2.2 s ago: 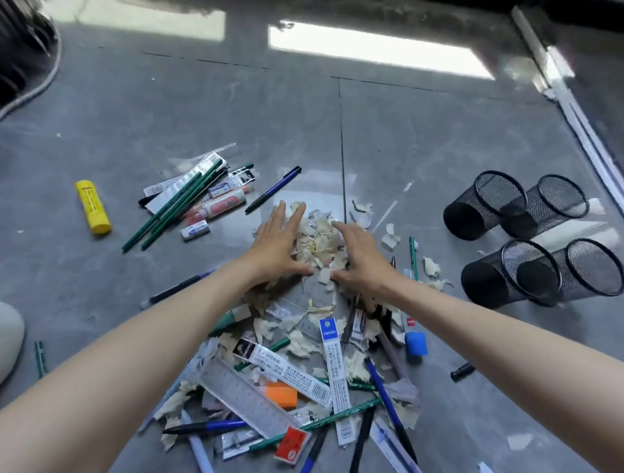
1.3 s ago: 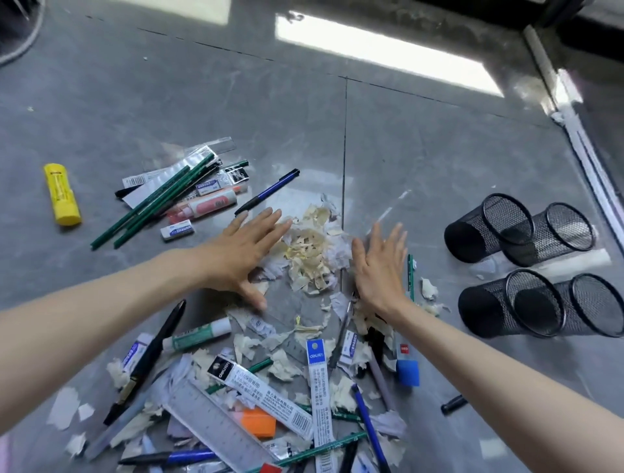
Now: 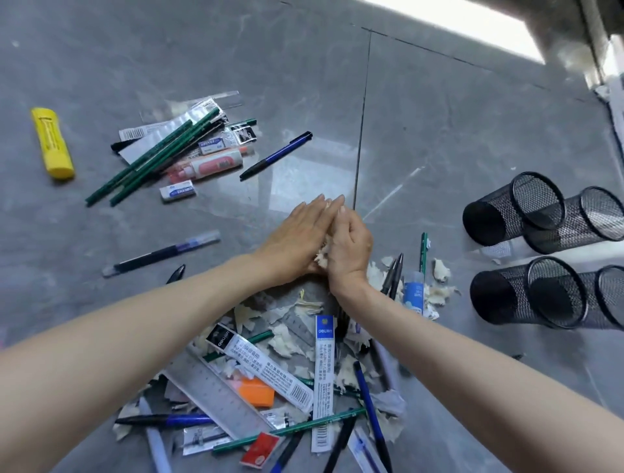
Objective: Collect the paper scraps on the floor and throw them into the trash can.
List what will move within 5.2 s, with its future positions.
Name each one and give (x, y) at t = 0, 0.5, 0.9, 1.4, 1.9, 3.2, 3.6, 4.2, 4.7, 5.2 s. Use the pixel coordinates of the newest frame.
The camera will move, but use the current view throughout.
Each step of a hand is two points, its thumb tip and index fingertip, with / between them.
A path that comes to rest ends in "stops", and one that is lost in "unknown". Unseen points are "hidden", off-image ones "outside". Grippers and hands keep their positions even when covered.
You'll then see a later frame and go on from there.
heap of torn paper scraps: (323, 254) (272, 181) outside outside outside outside stops
small white paper scraps: (61, 376) (61, 376) (61, 376) (61, 376) (61, 376) (61, 376) (64, 381) (80, 390) outside outside
small beige paper scrap: (115, 335) (115, 335) (115, 335) (115, 335) (115, 335) hidden (133, 353) (95, 367) (38, 329) outside
left hand: (329, 263)/(339, 194) (276, 198)/(283, 147) outside outside outside (40, 377)/(33, 340) (59, 359)/(58, 356) (83, 383)/(69, 376) (9, 357)/outside outside
right hand: (340, 206)/(321, 212) (268, 166)/(268, 166) unknown

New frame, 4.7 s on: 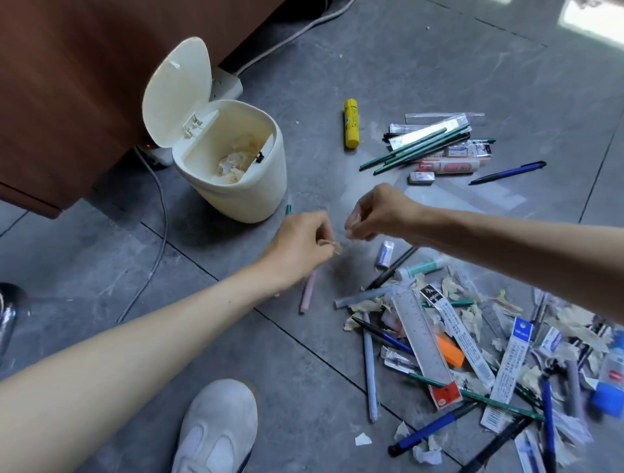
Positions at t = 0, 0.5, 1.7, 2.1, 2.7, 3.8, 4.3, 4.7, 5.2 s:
small white paper scraps: (331, 245) (213, 132) hidden hidden hidden hidden hidden hidden hidden
small beige paper scrap: (350, 233) (258, 104) hidden hidden hidden hidden hidden hidden hidden
crumpled paper scrap: (265, 287) (265, 287) (275, 283) (281, 273) (285, 274) (282, 266) (281, 261) (280, 257) (237, 155)
green pencil: (289, 211) (289, 211) (289, 211) (289, 211) (318, 259) (321, 260) (322, 257) stops
left hand: (331, 243)/(329, 243) (218, 129)/(209, 116) (268, 278)/(262, 273) (284, 283)/(280, 264) (288, 263)/(283, 261) (291, 262)/(285, 257) (295, 261)/(289, 260) (282, 254)/(280, 256) (229, 150)/(230, 146)
right hand: (351, 237)/(352, 233) (253, 127)/(247, 116) (247, 123)/(256, 133) (259, 121)/(263, 133) (273, 120)/(276, 134) (275, 120)/(278, 136) (276, 121)/(277, 135) (277, 119)/(278, 136) (283, 126)/(277, 128)

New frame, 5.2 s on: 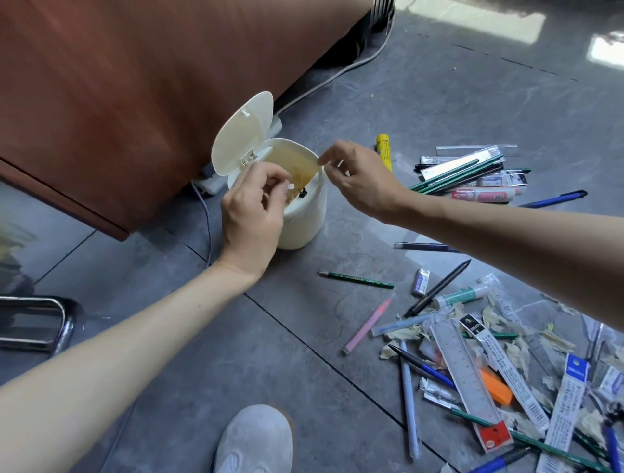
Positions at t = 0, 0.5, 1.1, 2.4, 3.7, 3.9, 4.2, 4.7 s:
green pencil: (356, 280) (356, 280) (356, 280) (461, 232) (501, 155) (495, 154) (488, 165) (481, 170)
pink pen: (368, 326) (368, 326) (382, 312) (450, 236) (490, 167) (478, 176) (461, 188) (433, 207)
dark gel pen with clear cap: (427, 247) (427, 247) (427, 247) (463, 246) (506, 170) (502, 166) (484, 174) hidden
black ballpoint pen: (438, 288) (438, 288) (438, 288) (498, 282) (562, 191) (554, 181) (531, 180) (501, 175)
green and white glue stick: (461, 296) (461, 296) (461, 296) (461, 296) (528, 198) (525, 186) (511, 178) (502, 165)
small eraser in blue and white sleeve: (421, 282) (421, 282) (422, 283) hidden hidden hidden hidden (499, 204)
left hand: (280, 182)/(281, 179) (303, 188)/(304, 188) (376, 312)/(366, 302) (446, 252)/(434, 236) (480, 180)/(475, 175) (484, 179)/(481, 174) (483, 167)/(485, 165) (490, 165)/(502, 161)
right hand: (326, 160)/(319, 162) (335, 167)/(329, 165) (433, 274)/(411, 270) (497, 272)/(497, 269) (517, 198)/(523, 204) (519, 186)/(522, 191) (506, 185)/(507, 187) (501, 190)/(500, 182)

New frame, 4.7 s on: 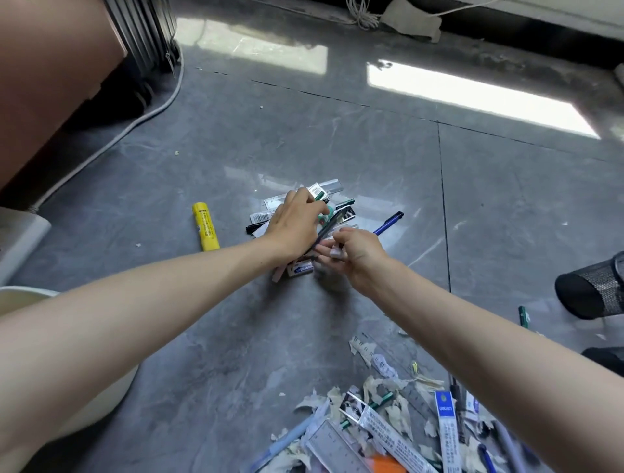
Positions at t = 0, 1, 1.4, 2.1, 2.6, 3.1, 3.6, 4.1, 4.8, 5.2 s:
green pencil: (310, 222) (300, 238) (300, 238) (300, 238) hidden hidden hidden hidden hidden hidden
pink pen: (280, 271) (289, 252) stops
handful of paper scraps: hidden hidden (499, 381) (501, 371) (536, 396) (521, 422) (514, 346) (501, 350) (474, 334) (352, 288)
few white paper scraps: hidden (551, 370) (551, 370) (551, 370) (551, 370) (540, 379) (540, 350) (557, 429) (571, 402) (412, 316)
green pencil: hidden (534, 335) (534, 335) (534, 335) (536, 373) (530, 377) stops
clear glue bottle with blue cap: (538, 429) (538, 429) (543, 407) (557, 458) outside stops
left hand: (316, 216)/(326, 207) (399, 312)/(407, 300) (497, 385)/(528, 347) (497, 355)/(510, 360) (529, 406)/(534, 388) (514, 416)/(517, 419) (522, 360)/(528, 340) (507, 365)/(511, 346) (479, 355)/(480, 341) (347, 311)/(349, 302)
right hand: (333, 241)/(330, 232) (483, 344)/(476, 332) (534, 403)/(530, 350) (538, 431)/(555, 400) (605, 454)/(585, 434) (547, 402)/(537, 391) (546, 359)/(543, 332) (565, 433)/(572, 433) (573, 416)/(584, 426) (412, 339)/(405, 319)

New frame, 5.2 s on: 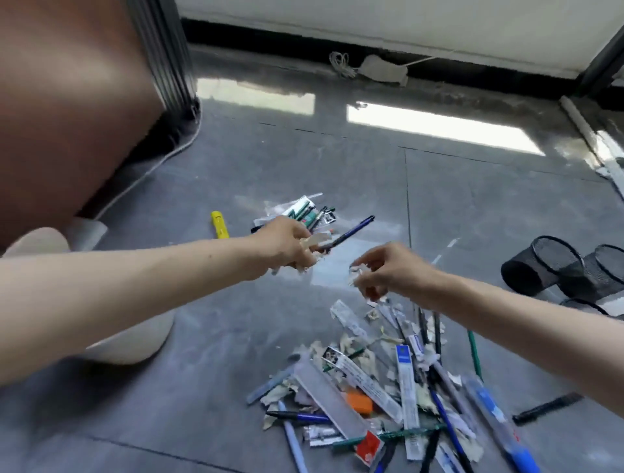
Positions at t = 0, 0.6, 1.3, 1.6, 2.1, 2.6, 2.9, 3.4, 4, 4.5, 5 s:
handful of paper scraps: (312, 248) (90, 285) (95, 321) hidden hidden hidden hidden hidden hidden hidden hidden
few white paper scraps: (359, 272) (117, 271) (99, 312) hidden hidden hidden hidden hidden hidden hidden hidden
clear ruler with red label: (336, 410) (336, 410) (336, 410) (336, 410) (330, 405) (343, 444) (332, 400) (347, 452) (351, 446) (292, 353) (282, 238)
grey-blue pen: (272, 383) (272, 383) (272, 383) (272, 383) (272, 383) (282, 373) (273, 371) (268, 369) (270, 362) (293, 302) (306, 214)
pale blue pen: (293, 439) (293, 439) (293, 439) (293, 439) (293, 439) (293, 439) (293, 439) outside (336, 418) (297, 327) (311, 217)
blue and black ballpoint pen: (298, 416) (298, 416) (298, 416) (298, 416) (298, 416) (298, 416) (298, 416) (286, 427) (341, 401) (301, 309) (314, 215)
green pencil: (388, 436) (388, 436) (388, 436) (388, 436) (388, 436) (418, 430) outside stops
left hand: (310, 264)/(310, 257) (108, 291)/(94, 292) (82, 275)/(96, 270) (88, 281)/(107, 266) (245, 368)/(253, 354) (271, 387)/(260, 377) (256, 380)/(252, 376) (256, 384)/(256, 381) (279, 367)/(268, 381) (304, 312)/(317, 311) (299, 227)/(297, 226)
right hand: (357, 285)/(354, 275) (119, 284)/(111, 279) (132, 271)/(112, 275) (145, 268)/(124, 270) (301, 354)/(303, 347) (313, 393)/(327, 388) (313, 403)/(326, 404) (289, 440)/(295, 419) (318, 395)/(315, 394) (304, 280)/(285, 302) (338, 281)/(343, 271)

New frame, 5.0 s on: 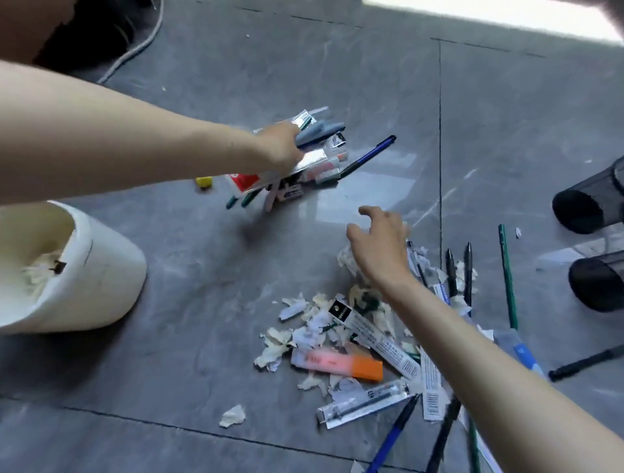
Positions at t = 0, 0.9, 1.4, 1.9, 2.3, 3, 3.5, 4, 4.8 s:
clear ruler with red label: (278, 168) (291, 179) (298, 184) (298, 184) (298, 184) (298, 184) (298, 184) (298, 184) hidden
grey-blue pen: (310, 134) (322, 156) (328, 168) stops
pale blue pen: (317, 138) (323, 163) (326, 176) stops
blue and black ballpoint pen: (320, 136) (322, 148) (322, 155) stops
green pencil: (508, 276) (508, 276) (509, 275) (510, 266) (506, 271) (511, 245) (442, 207) (292, 132) (282, 147)
black pen: (468, 275) (468, 275) (468, 275) (517, 278) (528, 269) (515, 255) (424, 216) (299, 137) (297, 140)
black pen: (451, 273) (453, 280) (454, 284) (463, 305) (475, 241) (492, 234) (424, 214) (284, 117) (230, 174)
left hand: (300, 154)/(298, 152) (346, 175)/(351, 154) (430, 270)/(441, 272) (452, 268)/(450, 271) (432, 235)/(461, 222) (484, 261)/(501, 247) (432, 232)/(425, 244) (276, 148)/(266, 142) (290, 179)/(284, 166)
right hand: (352, 224)/(358, 210) (423, 275)/(428, 260) (505, 234)/(485, 271) (497, 276)/(508, 280) (495, 279)/(521, 292) (500, 232)/(483, 239) (417, 177)/(387, 196) (337, 235)/(339, 220) (385, 274)/(391, 275)

